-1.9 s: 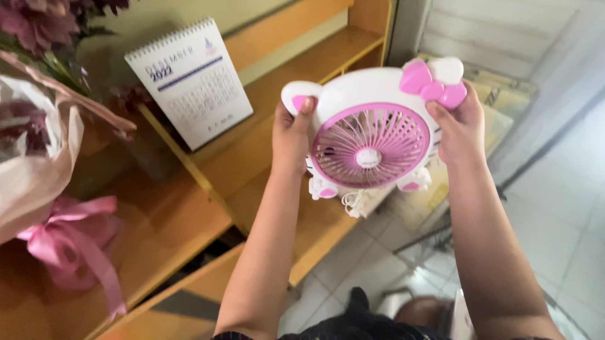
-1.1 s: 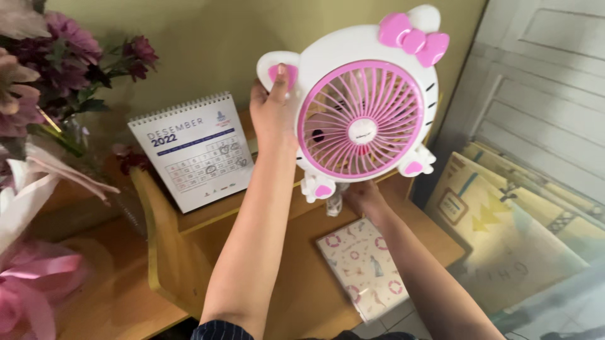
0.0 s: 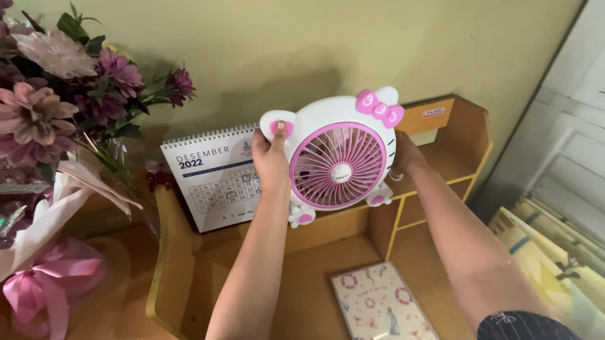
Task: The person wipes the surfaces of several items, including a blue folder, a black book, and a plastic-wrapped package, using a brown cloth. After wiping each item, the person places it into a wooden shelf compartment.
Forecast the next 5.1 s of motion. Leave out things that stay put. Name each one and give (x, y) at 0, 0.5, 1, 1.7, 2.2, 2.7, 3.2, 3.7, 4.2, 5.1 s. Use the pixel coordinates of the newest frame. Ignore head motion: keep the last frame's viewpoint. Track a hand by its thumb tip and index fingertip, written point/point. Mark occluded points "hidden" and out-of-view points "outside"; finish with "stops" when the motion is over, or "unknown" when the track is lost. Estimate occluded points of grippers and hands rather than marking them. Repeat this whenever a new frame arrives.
white and pink Hello Kitty fan: (336, 159) (332, 154) (338, 144) (348, 139) (339, 147) (339, 147) hidden hidden hidden hidden
left hand: (281, 122)/(278, 124) (281, 117)/(277, 120) (317, 162)/(274, 149) (318, 181)/(284, 169) (313, 272)/(288, 233) outside outside outside outside unknown
right hand: (387, 164)/(380, 137) (390, 171)/(393, 147) (403, 151)/(402, 144) (387, 158)/(404, 143) (352, 246)/(365, 228) outside outside outside outside outside

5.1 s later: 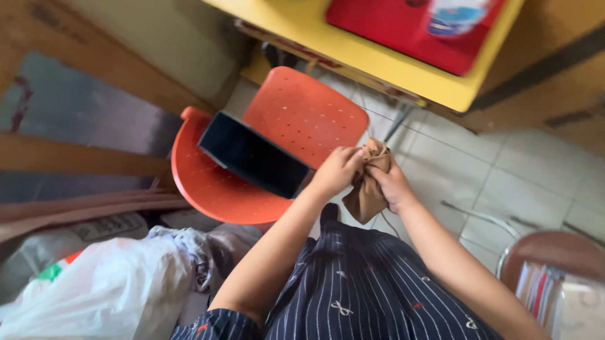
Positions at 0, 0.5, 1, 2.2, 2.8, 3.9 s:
brown cloth: (369, 184) (319, 162) (360, 162) outside outside outside
dark blue file holder box: (255, 156) (250, 157) (254, 155) (518, 221) outside outside
left hand: (363, 152)/(363, 147) (238, 162)/(218, 169) (233, 168)/(231, 163) (446, 195)/(445, 180) outside outside
right hand: (369, 166)/(370, 151) (338, 148)/(340, 142) (373, 150)/(378, 141) (590, 247)/(604, 234) outside outside

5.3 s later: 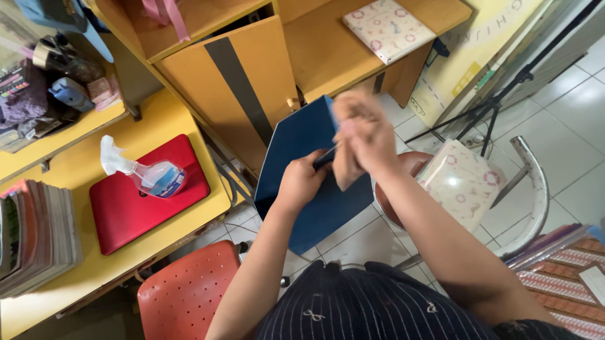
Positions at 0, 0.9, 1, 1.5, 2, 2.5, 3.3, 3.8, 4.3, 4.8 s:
brown cloth: (350, 142) (378, 160) (379, 162) (329, 175) (358, 167) (332, 172) (351, 165) (340, 175) (325, 177) (308, 209)
dark blue file holder box: (312, 175) (319, 178) (319, 181) (307, 194) (340, 166) (332, 169) (312, 180) (313, 207) (304, 201) (315, 188)
left hand: (333, 167)/(330, 151) (335, 178)/(331, 167) (338, 183)/(333, 172) (307, 139)/(328, 149) (294, 157)/(302, 154) (277, 165)/(285, 161) (292, 165)/(292, 168) (330, 195)/(330, 188) (301, 160)/(315, 169) (295, 181)/(302, 174)
right hand: (347, 131)/(350, 118) (356, 134)/(361, 125) (356, 140)/(357, 129) (321, 175)/(330, 153) (345, 148)/(354, 129) (316, 165)/(313, 149) (343, 147)/(347, 137) (313, 164)/(316, 159) (311, 181)/(321, 163) (291, 216)/(294, 186)

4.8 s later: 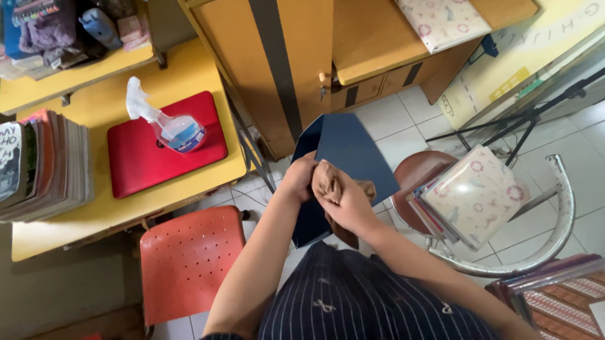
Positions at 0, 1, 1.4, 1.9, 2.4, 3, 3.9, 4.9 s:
brown cloth: (336, 194) (356, 149) (415, 160) (406, 161) (404, 186) (413, 174) (370, 158) (396, 154)
dark blue file holder box: (342, 172) (330, 179) (329, 174) (320, 167) (343, 186) (344, 175) (314, 178) (341, 152)
left hand: (322, 161)/(331, 154) (328, 178)/(337, 156) (335, 182)/(354, 165) (341, 187)/(359, 181) (356, 225)/(362, 224) (345, 211)/(359, 205) (345, 146)/(360, 140) (323, 140)/(332, 143)
right hand: (318, 197)/(326, 166) (346, 142)/(358, 124) (406, 115)/(402, 128) (386, 145)/(390, 138) (393, 170)/(407, 153) (405, 173)/(424, 162) (369, 165)/(377, 148) (397, 130)/(401, 123)

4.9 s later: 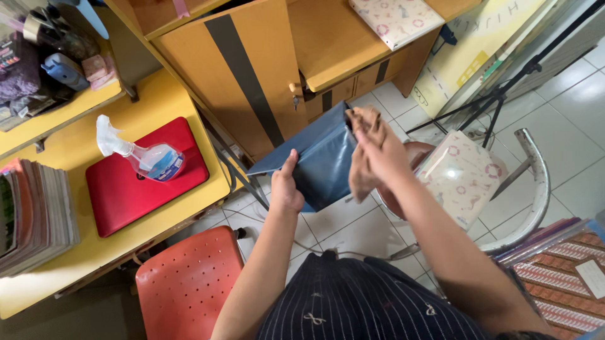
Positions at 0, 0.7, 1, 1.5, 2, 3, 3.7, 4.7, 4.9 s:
brown cloth: (363, 151) (333, 154) (377, 151) (416, 126) (388, 116) (409, 92) (426, 153) (461, 120) (461, 120)
dark blue file holder box: (312, 159) (305, 158) (306, 148) (335, 152) (329, 147) (341, 147) (342, 138) (400, 19) (396, 2)
left hand: (292, 150)/(303, 151) (293, 148)/(306, 152) (294, 144)/(305, 144) (289, 145)/(303, 146) (289, 141)/(301, 140) (296, 140)/(305, 141) (361, 126)/(355, 138) (410, 107)/(409, 86) (399, 91)/(404, 78)
right hand: (358, 129)/(362, 121) (317, 185)/(310, 168) (344, 164)/(345, 142) (409, 109)/(415, 94) (383, 100)/(388, 86) (404, 86)/(410, 78) (442, 137)/(438, 136) (446, 127)/(451, 120) (404, 104)/(417, 65)

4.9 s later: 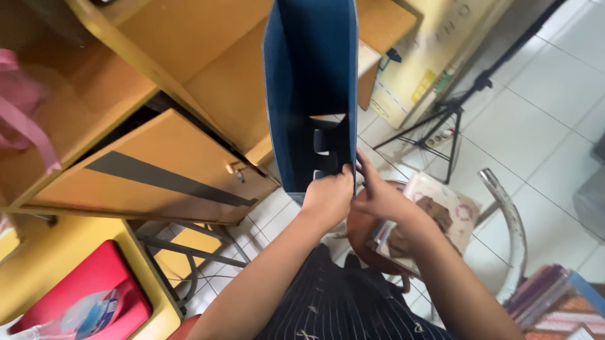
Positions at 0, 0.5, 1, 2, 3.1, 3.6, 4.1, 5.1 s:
brown cloth: (425, 219) (425, 219) hidden hidden (446, 257) (436, 271) (453, 263) (424, 225)
dark blue file holder box: (312, 99) (276, 78) (222, 72) (217, 61) (224, 106) stops
left hand: (342, 195)/(344, 178) (310, 141)/(307, 134) (267, 123)/(267, 119) (246, 125)/(244, 110) (434, 283)/(437, 257) outside/(495, 338) (467, 304)/(475, 278) (414, 229)/(424, 210)
right hand: (352, 202)/(357, 152) (305, 132)/(301, 133) (279, 119)/(274, 88) (268, 108)/(271, 82) (450, 298)/(477, 286) outside outside (458, 280)/(466, 265)

